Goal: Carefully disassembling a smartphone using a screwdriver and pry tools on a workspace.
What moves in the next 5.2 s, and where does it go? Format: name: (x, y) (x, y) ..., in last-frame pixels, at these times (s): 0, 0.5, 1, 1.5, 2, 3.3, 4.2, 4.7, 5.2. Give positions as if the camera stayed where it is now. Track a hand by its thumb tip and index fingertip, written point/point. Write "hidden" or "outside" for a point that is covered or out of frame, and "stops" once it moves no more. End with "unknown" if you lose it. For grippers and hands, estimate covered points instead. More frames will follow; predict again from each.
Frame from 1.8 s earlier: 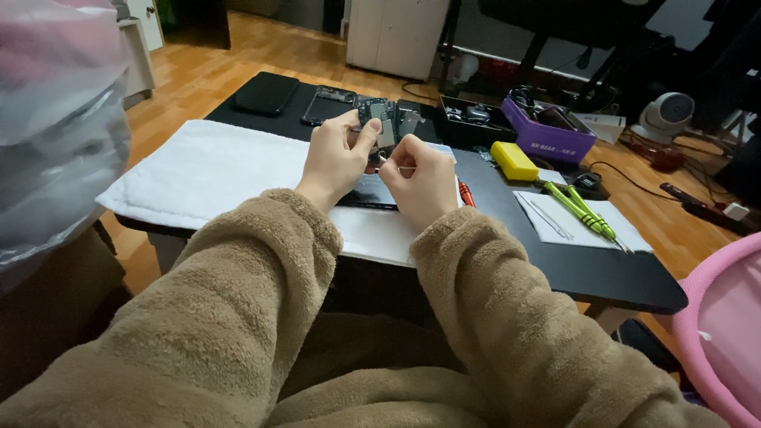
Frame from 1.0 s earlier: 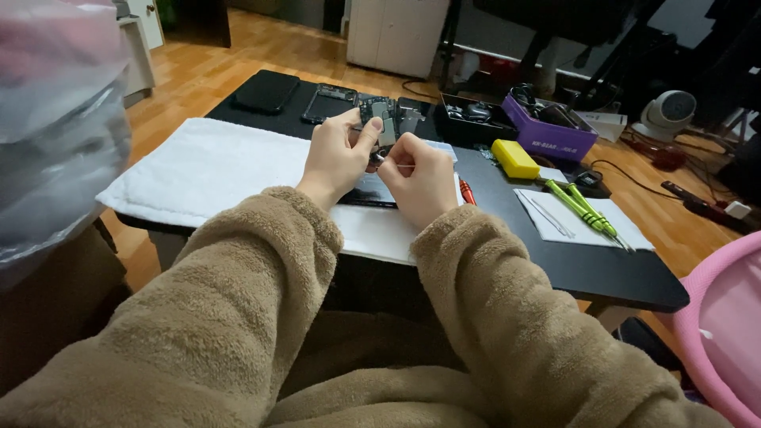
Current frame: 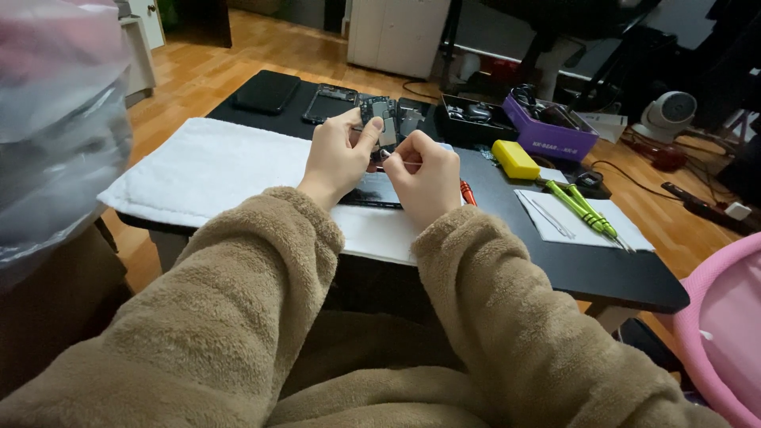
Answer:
phone circuit board: (380, 126) (381, 120) (380, 120) (386, 125) (389, 123) (388, 127) (386, 138) (412, 149) (436, 185)
cotton swab: (403, 162) (405, 161) (413, 152) (414, 143) (417, 143) (444, 139) hidden hidden hidden
left hand: (368, 122)/(374, 127) (374, 120)/(378, 115) (377, 114)/(384, 110) (386, 124)/(391, 123) (388, 121)/(396, 126) (387, 131)/(391, 128) (390, 136)/(385, 116) (378, 123)/(391, 130) (374, 120)/(390, 139)
right hand: (394, 158)/(392, 160) (394, 156)/(392, 160) (404, 149)/(401, 149) (407, 149)/(406, 138) (409, 146)/(408, 134) (426, 146)/(428, 131) (431, 177)/(429, 144) (427, 150)/(428, 143) (454, 180)/(449, 170)

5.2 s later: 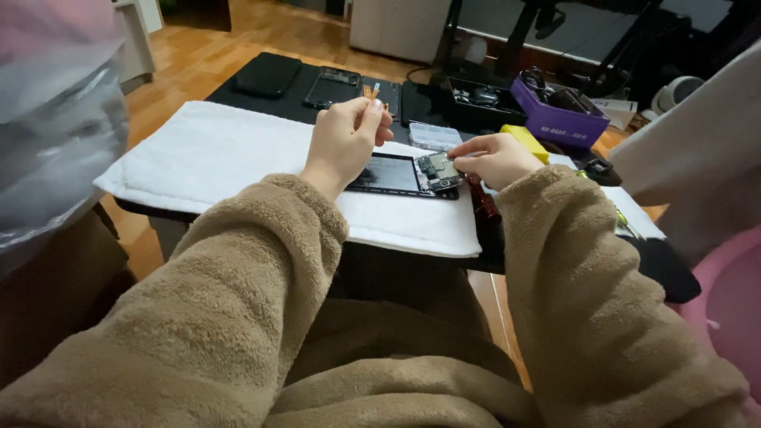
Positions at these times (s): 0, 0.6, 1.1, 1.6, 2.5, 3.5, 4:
phone circuit board: (440, 171) (440, 152) (444, 147) (440, 145) (435, 173) (437, 173) (441, 159)
left hand: (376, 102)/(392, 122) (409, 162)/(408, 151) (429, 200)/(413, 150) (429, 201)/(415, 147) (429, 200)/(414, 150) stops
right hand: (459, 166)/(454, 155) (460, 153)/(458, 140) (461, 149)/(461, 134) (462, 152)/(463, 141) (429, 174)/(421, 149) (455, 181)/(458, 169) (453, 174)/(459, 161)

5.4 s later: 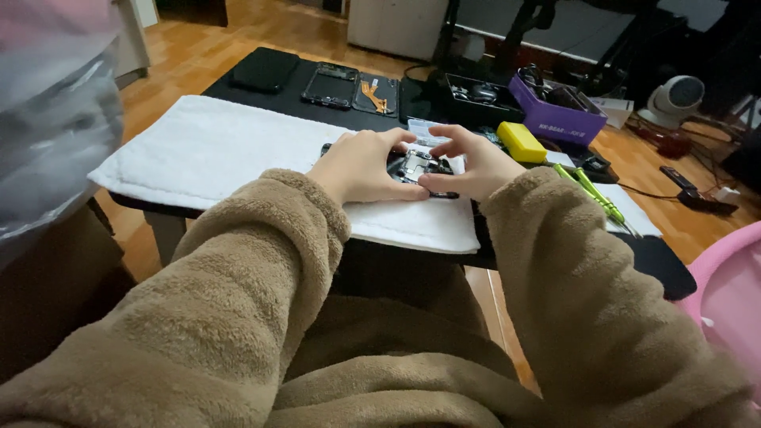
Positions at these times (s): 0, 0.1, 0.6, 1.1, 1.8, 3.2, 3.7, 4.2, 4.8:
phone circuit board: (420, 166) (420, 164) (438, 166) (436, 174) stops
left hand: (430, 195)/(415, 136) (431, 195)/(415, 136) (431, 196)/(413, 133) (431, 196)/(412, 138) (432, 196)/(413, 139) (429, 197)/(421, 158) (426, 195)/(420, 168) (429, 195)/(426, 169) (429, 196)/(432, 171)
right hand: (423, 181)/(430, 129) (425, 182)/(430, 118) (453, 166)/(452, 132) (450, 175)/(443, 155) (435, 173)/(443, 154) (434, 169)/(442, 159) (448, 189)/(448, 155) (449, 190)/(443, 163) (439, 181)/(438, 156)

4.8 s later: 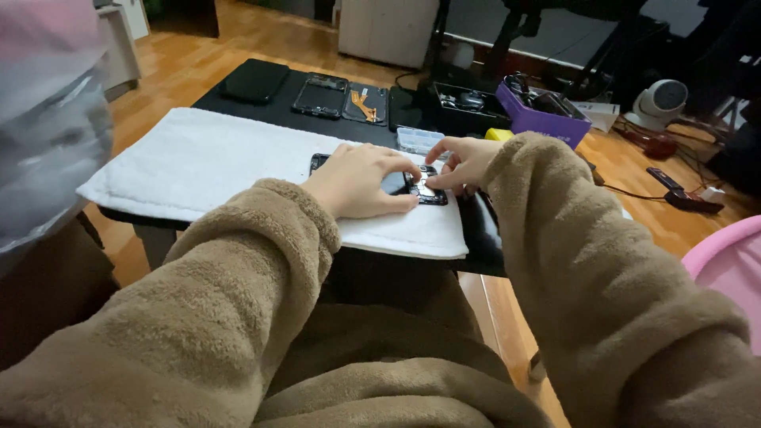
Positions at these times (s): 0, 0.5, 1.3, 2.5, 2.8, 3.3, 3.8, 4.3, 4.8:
left hand: (419, 202)/(422, 178) (424, 197)/(425, 180) (392, 179)/(416, 193) (417, 181)/(418, 190) (424, 182)/(422, 186) (425, 185)/(422, 186) (409, 176)/(421, 185) (408, 178)/(425, 180) (419, 191)/(425, 185)
right hand: (429, 187)/(428, 163) (426, 181)/(425, 163) (425, 188)/(422, 164) (427, 178)/(419, 161) (497, 122)/(487, 114) (507, 160)/(502, 149) (497, 160)/(492, 149) (497, 163)/(493, 151) (488, 168)/(489, 160)

